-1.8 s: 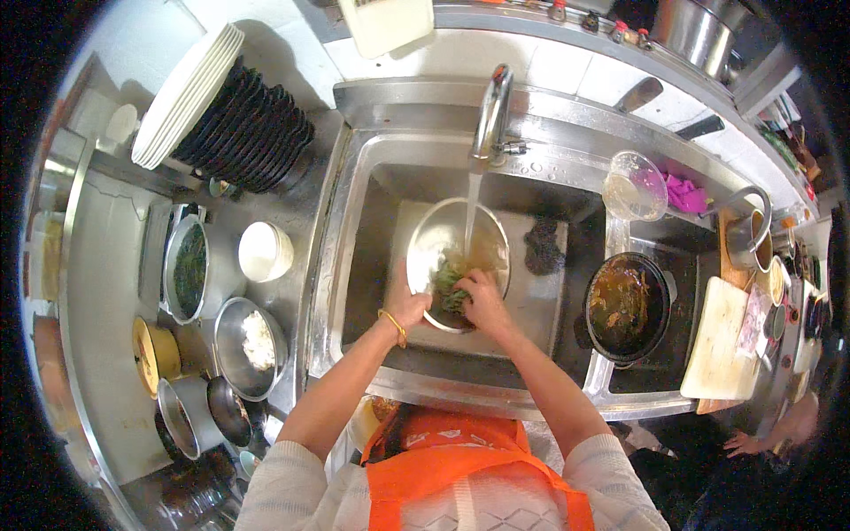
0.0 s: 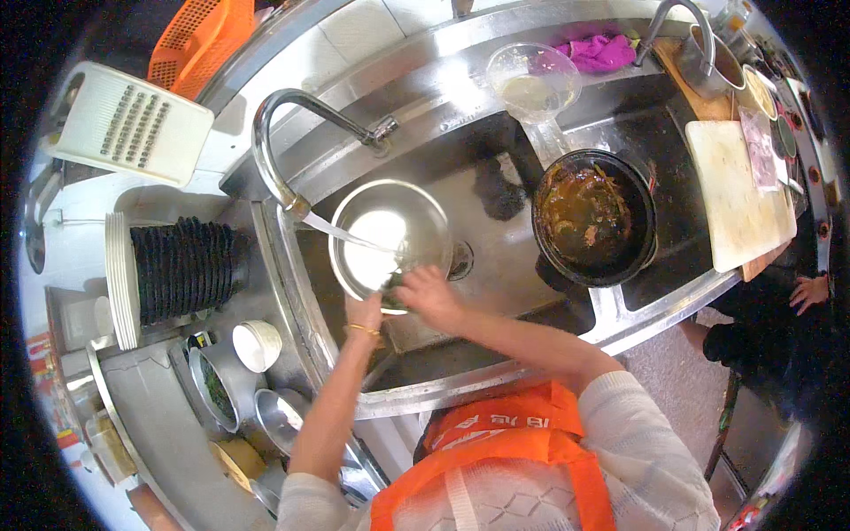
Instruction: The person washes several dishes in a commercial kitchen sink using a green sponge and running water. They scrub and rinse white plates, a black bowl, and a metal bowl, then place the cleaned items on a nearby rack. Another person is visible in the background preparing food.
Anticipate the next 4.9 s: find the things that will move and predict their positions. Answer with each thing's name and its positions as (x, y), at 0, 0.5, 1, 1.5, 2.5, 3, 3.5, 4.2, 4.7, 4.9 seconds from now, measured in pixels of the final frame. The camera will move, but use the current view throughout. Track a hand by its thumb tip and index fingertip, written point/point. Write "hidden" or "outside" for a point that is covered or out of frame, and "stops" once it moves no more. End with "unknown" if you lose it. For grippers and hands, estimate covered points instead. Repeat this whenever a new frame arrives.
stainless steel bowl: (390, 246) (402, 267) (412, 264) (407, 279) (392, 261) (378, 271) (398, 251) (397, 252) (398, 257) (400, 272)
green dishcloth: (394, 291) (437, 295) (399, 300) (437, 271) (417, 301) (499, 300) (509, 281) stops
steel wool scrubber: (499, 190) (499, 190) (499, 190) (499, 190) (499, 190) (499, 190) (394, 272) (400, 268) (389, 285) (415, 268)
left hand: (367, 290)/(358, 270) (381, 294)/(374, 277) (381, 305)/(362, 273) (385, 318)/(381, 302) (388, 313)/(353, 289) (366, 315)/(331, 285) (388, 284)/(356, 260) (384, 289)/(351, 264) (376, 293)/(351, 269) (375, 307)/(352, 282)
right hand: (425, 298)/(414, 292) (430, 307)/(416, 299) (425, 314)/(410, 304) (431, 288)/(424, 274) (423, 295)/(429, 299) (482, 265)/(486, 244) (409, 276)/(408, 257) (411, 275)/(412, 260) (406, 284)/(402, 272) (410, 290)/(408, 278)

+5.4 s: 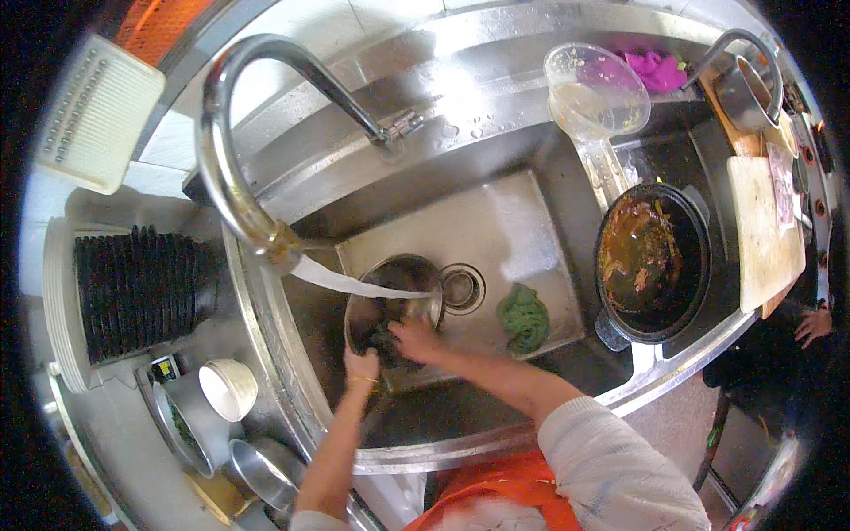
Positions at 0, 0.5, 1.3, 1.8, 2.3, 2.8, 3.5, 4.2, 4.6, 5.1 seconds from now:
stainless steel bowl: (394, 308) (392, 330) (381, 309) (424, 318) (424, 323) (400, 303) (436, 308) (443, 321) (439, 299) (427, 298)
green dishcloth: (523, 317) (523, 317) (526, 312) (479, 293) (420, 260) (418, 333) (447, 260) (445, 279) (444, 297) (391, 350)
steel wool scrubber: (384, 341) (407, 292) (522, 210) stops
left hand: (365, 346)/(341, 308) (377, 368)/(369, 350) (369, 358)/(355, 332) (406, 361)/(408, 346) (407, 359)/(401, 341) (382, 353)/(364, 318) (407, 350)/(367, 296) (408, 359)/(376, 309) (416, 327)/(381, 302) (375, 316)/(397, 316)
right hand: (404, 335)/(400, 321) (406, 317)/(400, 310) (510, 303)/(511, 281) (434, 304)/(422, 282) (431, 279)/(417, 255) (427, 333)/(419, 322) (444, 232)/(446, 216) (435, 230)/(442, 223) (450, 279)/(454, 263) (396, 353)/(391, 330)

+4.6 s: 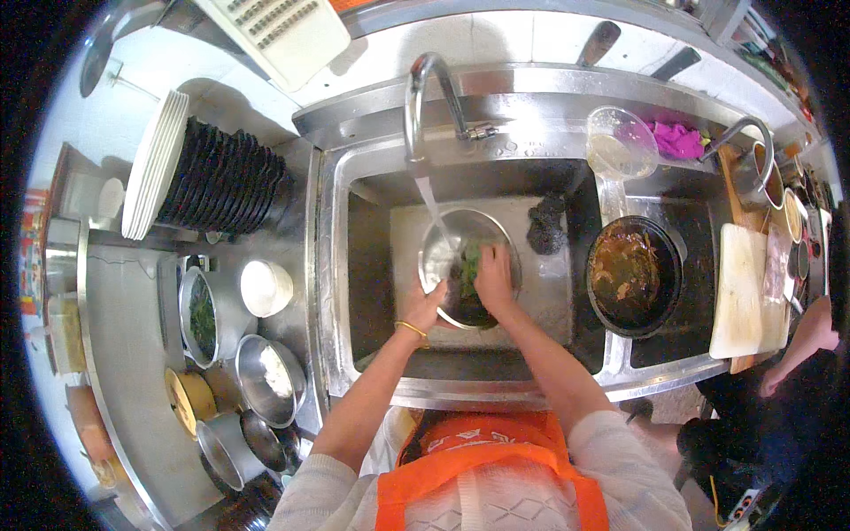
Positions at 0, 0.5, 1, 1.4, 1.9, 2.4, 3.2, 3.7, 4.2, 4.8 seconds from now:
stainless steel bowl: (466, 268) (458, 264) (430, 261) (451, 275) (455, 270) (452, 277) (449, 267) (451, 271) (429, 241) (418, 238)
green dishcloth: (470, 269) (423, 287) (475, 270) (481, 258) (448, 292) (480, 222) (488, 240) (456, 197) (461, 249) (480, 259)
left hand: (443, 283)/(420, 258) (414, 264)/(429, 273) (418, 289)/(425, 281) (433, 306)/(431, 289) (424, 271)/(422, 274) (428, 242)/(432, 260) (401, 228)/(420, 231) (410, 230)/(429, 235) (364, 238)/(385, 232) (355, 241)/(371, 235)
right hand: (477, 260)/(484, 249) (424, 293)/(424, 278) (471, 287)/(467, 276) (478, 279)/(472, 261) (434, 319)/(437, 302) (465, 218)/(467, 207) (484, 213)/(471, 217) (460, 219)/(453, 200) (452, 271)/(449, 246) (486, 267)/(493, 247)

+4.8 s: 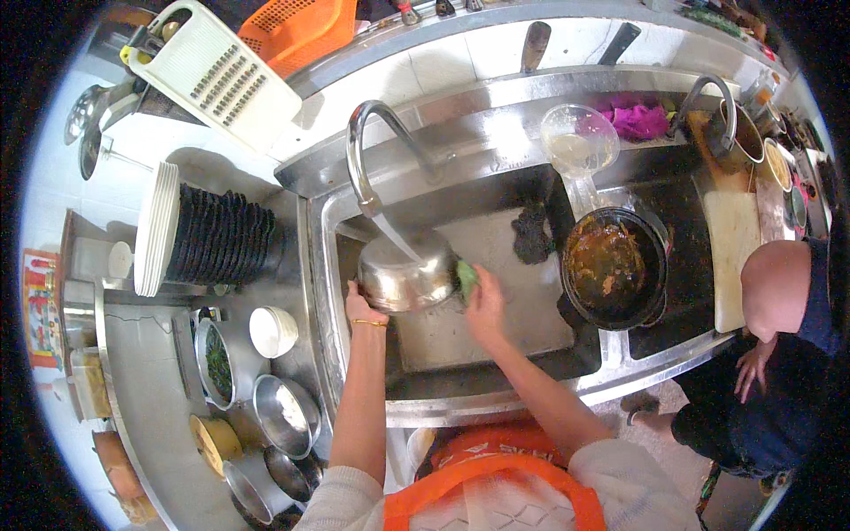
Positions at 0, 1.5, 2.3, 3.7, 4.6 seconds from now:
stainless steel bowl: (408, 268) (455, 281) (393, 395) hidden hidden
left hand: (349, 279)/(364, 271) (424, 306)/(423, 306) (390, 409)/(380, 391) unknown
right hand: (474, 286)/(477, 265) (502, 304)/(504, 284) (494, 271)/(487, 274) (514, 300)/(513, 291) (547, 300)/(551, 294)

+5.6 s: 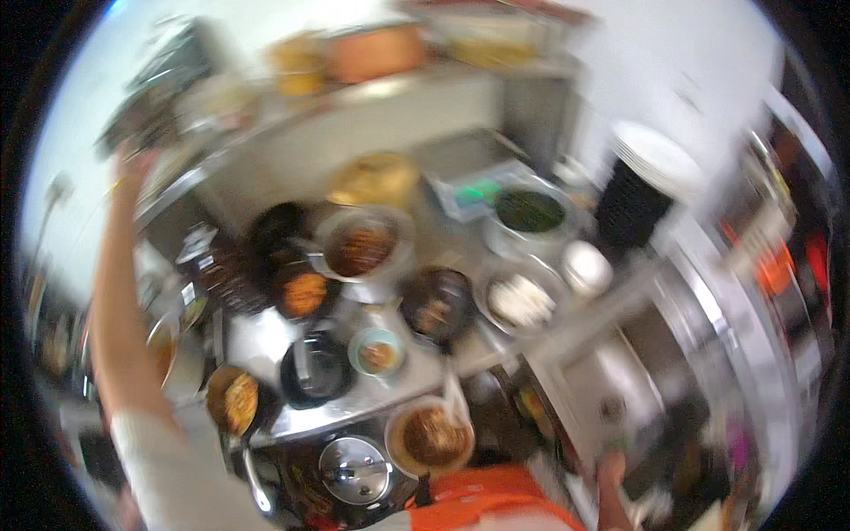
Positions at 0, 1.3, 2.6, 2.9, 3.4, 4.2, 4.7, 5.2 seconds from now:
green dishcloth: hidden hidden (607, 446) (699, 391) (707, 378) stops
steel wool scrubber: hidden hidden (659, 430) (659, 430) (639, 420) (610, 394) (618, 393) (626, 398)
black two-handled pot: hidden (664, 443) (635, 381) (623, 385) (644, 382) (649, 383) (657, 382) (642, 390)
left hand: (128, 141)/(138, 145) (629, 442)/(627, 445) (581, 384)/(563, 364) (567, 388)/(558, 373) (601, 386)/(597, 366) (606, 383)/(610, 355) (612, 377)/(616, 348) (598, 385)/(602, 363)
right hand: (610, 454)/(612, 452) (660, 464)/(661, 458) (601, 451)/(608, 444) (698, 406)/(704, 405) (627, 425)/(637, 418) (597, 398)/(601, 390) (607, 399)/(609, 392) (609, 405)/(611, 397)

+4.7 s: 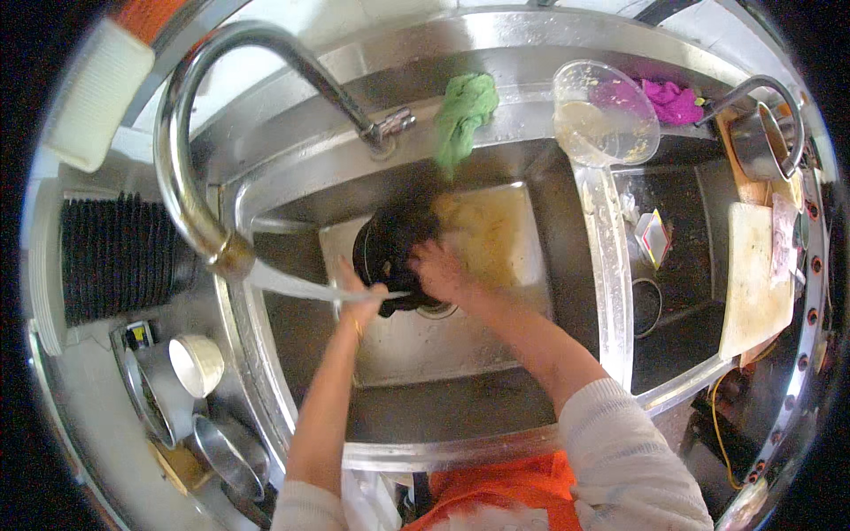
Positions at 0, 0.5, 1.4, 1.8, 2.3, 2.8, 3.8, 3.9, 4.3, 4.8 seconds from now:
steel wool scrubber: (420, 259) (431, 257) (454, 270) (430, 255) (455, 258) (458, 262) (403, 323) (374, 332) (394, 376) (402, 324)
black two-handled pot: (401, 255) (412, 269) (439, 279) (442, 275) (452, 280) (460, 285) (417, 320) (383, 328) (350, 342) (399, 323)
left hand: (380, 283)/(341, 257) (390, 295)/(365, 267) (407, 306)/(396, 282) (424, 308)/(408, 292) (436, 318)/(419, 292) (445, 320)/(430, 297) (391, 348)/(354, 299) (371, 367)/(330, 317) (331, 366)/(298, 327) (372, 360)/(343, 314)
right hand: (423, 274)/(414, 265) (430, 284)/(421, 273) (464, 292)/(454, 285) (432, 276)/(422, 263) (446, 269)/(448, 258) (442, 274)/(444, 261) (395, 328)/(387, 311) (364, 336)/(357, 319) (409, 380)/(395, 363) (409, 346)/(403, 313)

